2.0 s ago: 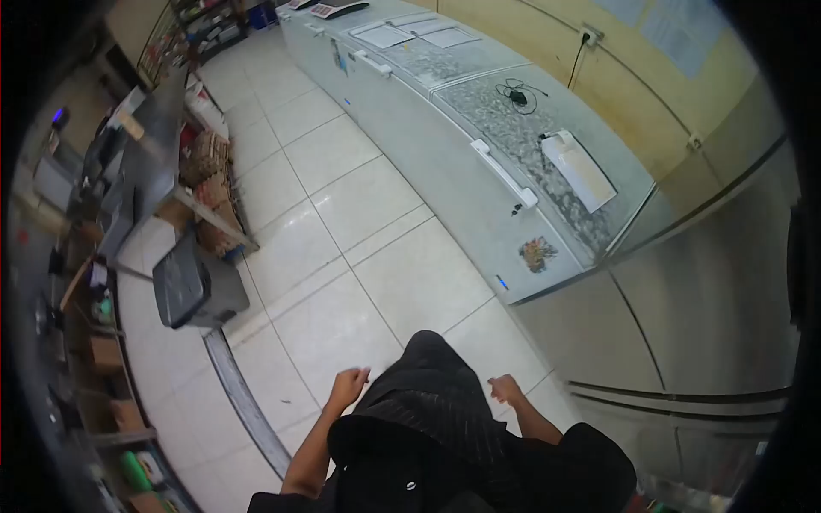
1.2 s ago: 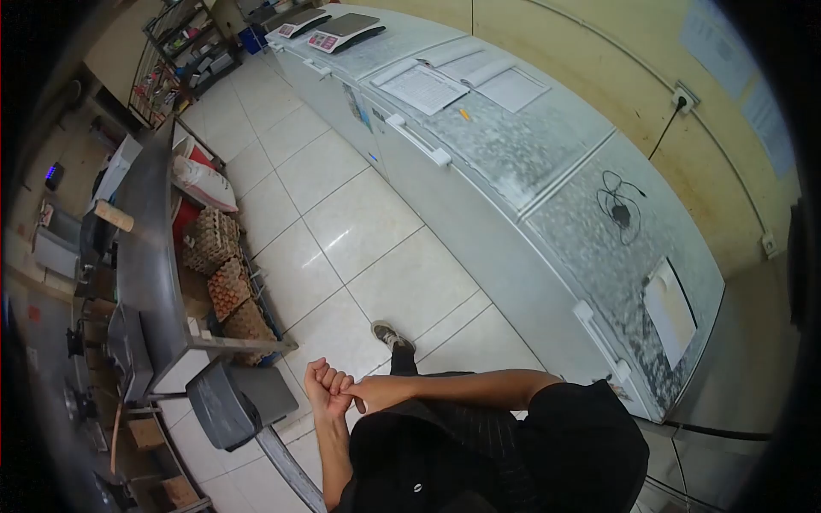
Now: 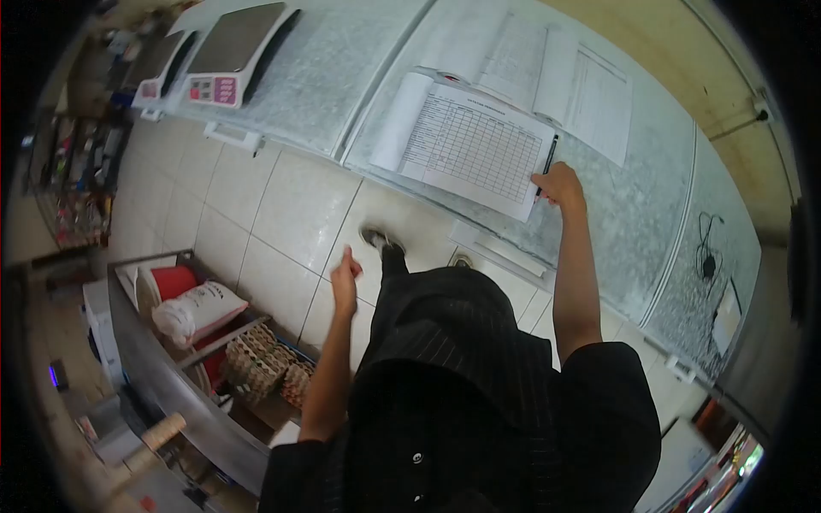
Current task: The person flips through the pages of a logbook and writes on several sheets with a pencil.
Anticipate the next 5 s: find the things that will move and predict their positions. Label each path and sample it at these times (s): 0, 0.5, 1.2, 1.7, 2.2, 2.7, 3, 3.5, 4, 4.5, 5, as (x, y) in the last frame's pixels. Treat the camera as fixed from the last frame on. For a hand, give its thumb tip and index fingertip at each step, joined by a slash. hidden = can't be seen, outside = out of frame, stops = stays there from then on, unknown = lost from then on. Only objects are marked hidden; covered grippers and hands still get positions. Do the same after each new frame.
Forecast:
dark green pencil: (546, 165) (488, 169) (466, 168) (460, 165) (496, 159) (441, 210) (441, 207) (439, 205) (434, 203) (461, 227) (470, 228)
wide logbook titled Catatan Pemasakan: (467, 146) (467, 146) (467, 146) (467, 146) (467, 146) (472, 156) (472, 153) (458, 140) (445, 137) (481, 156) (483, 156)
left hand: (345, 247)/(357, 275) (332, 78)/(328, 70) (335, 82)/(328, 69) (335, 81)/(329, 68) (333, 80)/(328, 70) (393, 115)/(402, 136) (394, 112)/(403, 132) (360, 118)/(360, 79) (387, 107)/(387, 77) (373, 186)/(373, 185) (354, 181)/(350, 185)
right hand: (537, 178)/(546, 189) (474, 141)/(469, 138) (451, 155)/(451, 150) (447, 152)/(448, 147) (488, 134)/(484, 133) (459, 186)/(470, 181) (459, 182)/(469, 177) (452, 181)/(463, 177) (444, 176)/(466, 170) (485, 195)/(491, 195) (490, 197)/(492, 200)

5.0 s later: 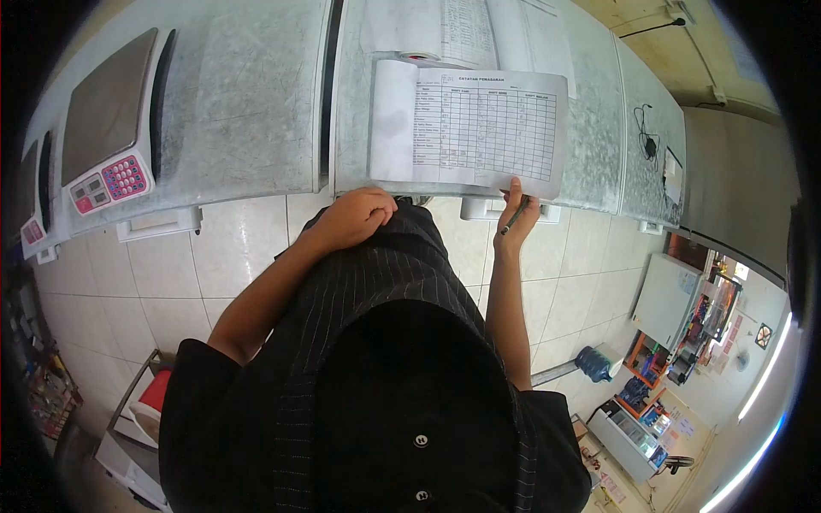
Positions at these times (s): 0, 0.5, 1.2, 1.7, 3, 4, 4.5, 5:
dark green pencil: (516, 214) (518, 220) (516, 230) (512, 230) (544, 234) (627, 174) (604, 191) (596, 185)
wide logbook titled Catatan Pemasakan: (467, 130) (466, 128) (467, 128) (468, 127) (452, 122) (474, 123) stops
tall logbook of stock tables: (532, 38) (532, 38) (532, 38) (532, 38) (532, 38) (587, 111) (541, 139) (544, 149)
left hand: (380, 214)/(377, 220) (385, 216)/(383, 218) (394, 233)/(396, 229) (408, 222)/(393, 228) (456, 136)/(450, 127) (605, 127)/(586, 93) (524, 158)/(501, 139) (532, 153)/(508, 132)
right hand: (517, 178)/(512, 178) (518, 184)/(512, 189) (517, 188)/(510, 194) (514, 188)/(507, 193) (547, 210)/(551, 207) (624, 153)/(614, 144) (603, 158)/(593, 160) (595, 163)/(589, 163)

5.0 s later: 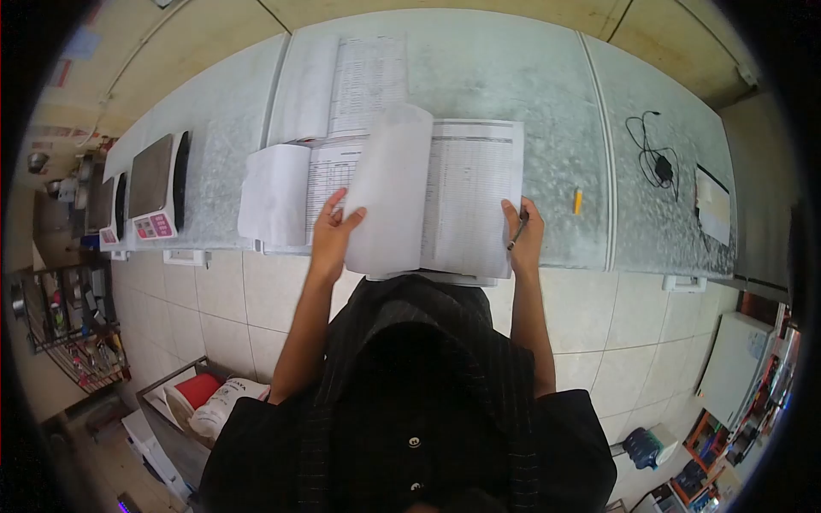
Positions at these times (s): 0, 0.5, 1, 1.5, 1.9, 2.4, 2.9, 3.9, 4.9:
dark green pencil: (518, 231) (545, 221) (524, 237) (500, 229) (500, 228) (530, 192) (551, 183) (429, 194) (457, 198)
tall logbook of stock tables: (443, 199) (434, 199) (443, 203) (437, 202) (446, 200) (481, 165) (488, 162) (467, 163) (488, 160)
left hand: (362, 209)/(351, 193) (328, 205)/(330, 199) (388, 223)/(400, 211) (410, 191)/(364, 156) (426, 182)/(399, 163) (455, 171)/(445, 140) (462, 186)/(458, 162) (399, 147)/(381, 130) (444, 103)/(436, 90)
right hand: (508, 202)/(506, 204) (536, 197)/(537, 188) (517, 207)/(519, 198) (500, 209)/(507, 197) (506, 206)/(512, 196) (539, 175)/(547, 167) (539, 164)/(540, 173) (431, 165)/(439, 152) (448, 175)/(453, 158)

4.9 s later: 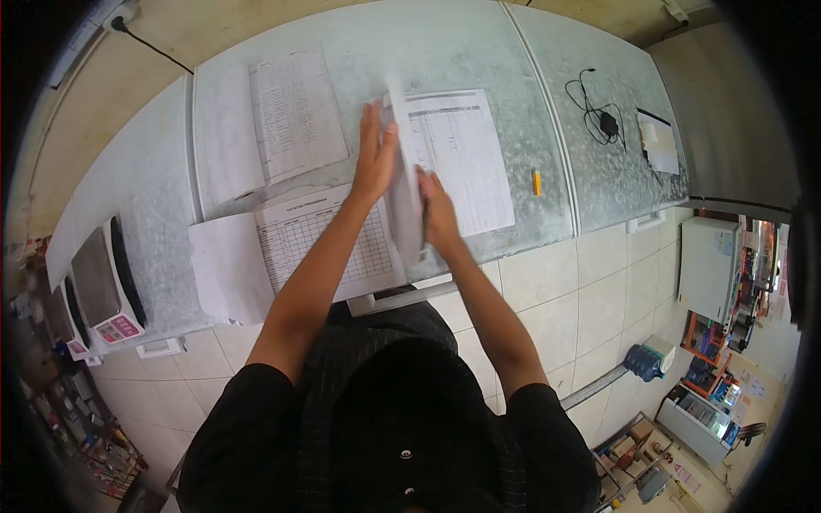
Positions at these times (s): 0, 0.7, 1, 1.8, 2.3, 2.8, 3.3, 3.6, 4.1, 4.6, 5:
dark green pencil: (425, 218) (442, 219) (425, 239) (422, 240) (483, 185) (473, 116) (471, 117) (465, 122) stops
tall logbook of stock tables: (443, 167) (440, 169) (438, 167) (433, 161) (419, 158) (412, 154) stops
left hand: (393, 125)/(375, 107) (410, 152)/(419, 130) (423, 149)/(424, 128) (422, 170)/(428, 147) stops
right hand: (409, 196)/(410, 178) (419, 191)/(425, 182) (416, 209)/(426, 193) (417, 209)/(425, 196) (478, 151)/(470, 148) (453, 101)/(453, 95) (438, 113)/(437, 113) stops

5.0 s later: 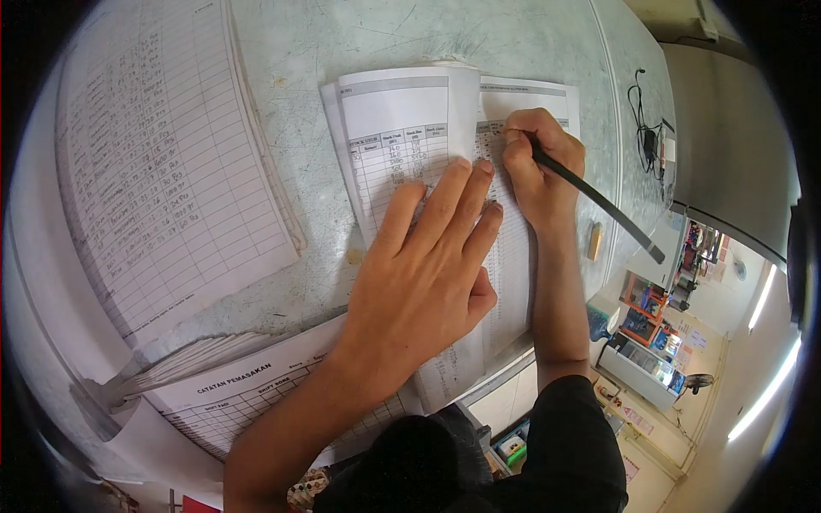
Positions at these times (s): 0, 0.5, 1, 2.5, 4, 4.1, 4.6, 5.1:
dark green pencil: (588, 190) (595, 175) (586, 198) (598, 200) (576, 204) (581, 206) stops
right hand: (508, 137)/(508, 132) (541, 126)/(539, 115) (511, 144)/(509, 140) (527, 140)/(524, 139) (512, 152)/(503, 146) (515, 149)/(508, 144) (506, 148)/(508, 141) (507, 147)/(507, 140)

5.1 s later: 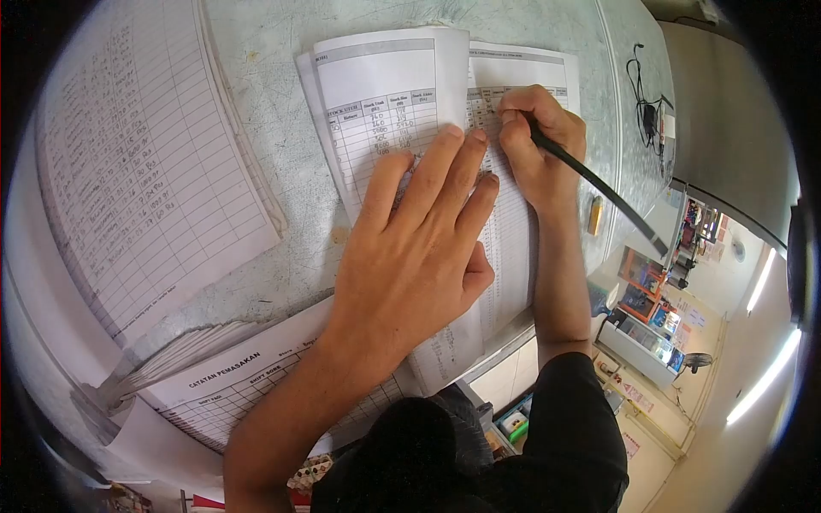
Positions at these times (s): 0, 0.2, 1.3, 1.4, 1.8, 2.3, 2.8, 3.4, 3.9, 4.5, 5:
dark green pencil: (586, 173) (605, 168) (582, 185) (583, 187) (586, 185) (588, 182) (594, 186) (576, 188) (586, 190) stops
left hand: (464, 242)/(479, 190) (465, 242)/(480, 190) (464, 244)/(482, 194) (464, 242)/(482, 195) (463, 242)/(480, 195) (462, 243)/(481, 196) (467, 236)/(483, 206) stops
right hand: (502, 115)/(502, 107) (528, 105)/(524, 98) (497, 128)/(498, 118) (500, 128)/(498, 119) (500, 125)/(500, 117) (509, 123)/(505, 118) (519, 127)/(515, 121) (502, 131)/(500, 124) (509, 130)/(502, 125) (507, 128)/(503, 123) (509, 127)/(507, 120)

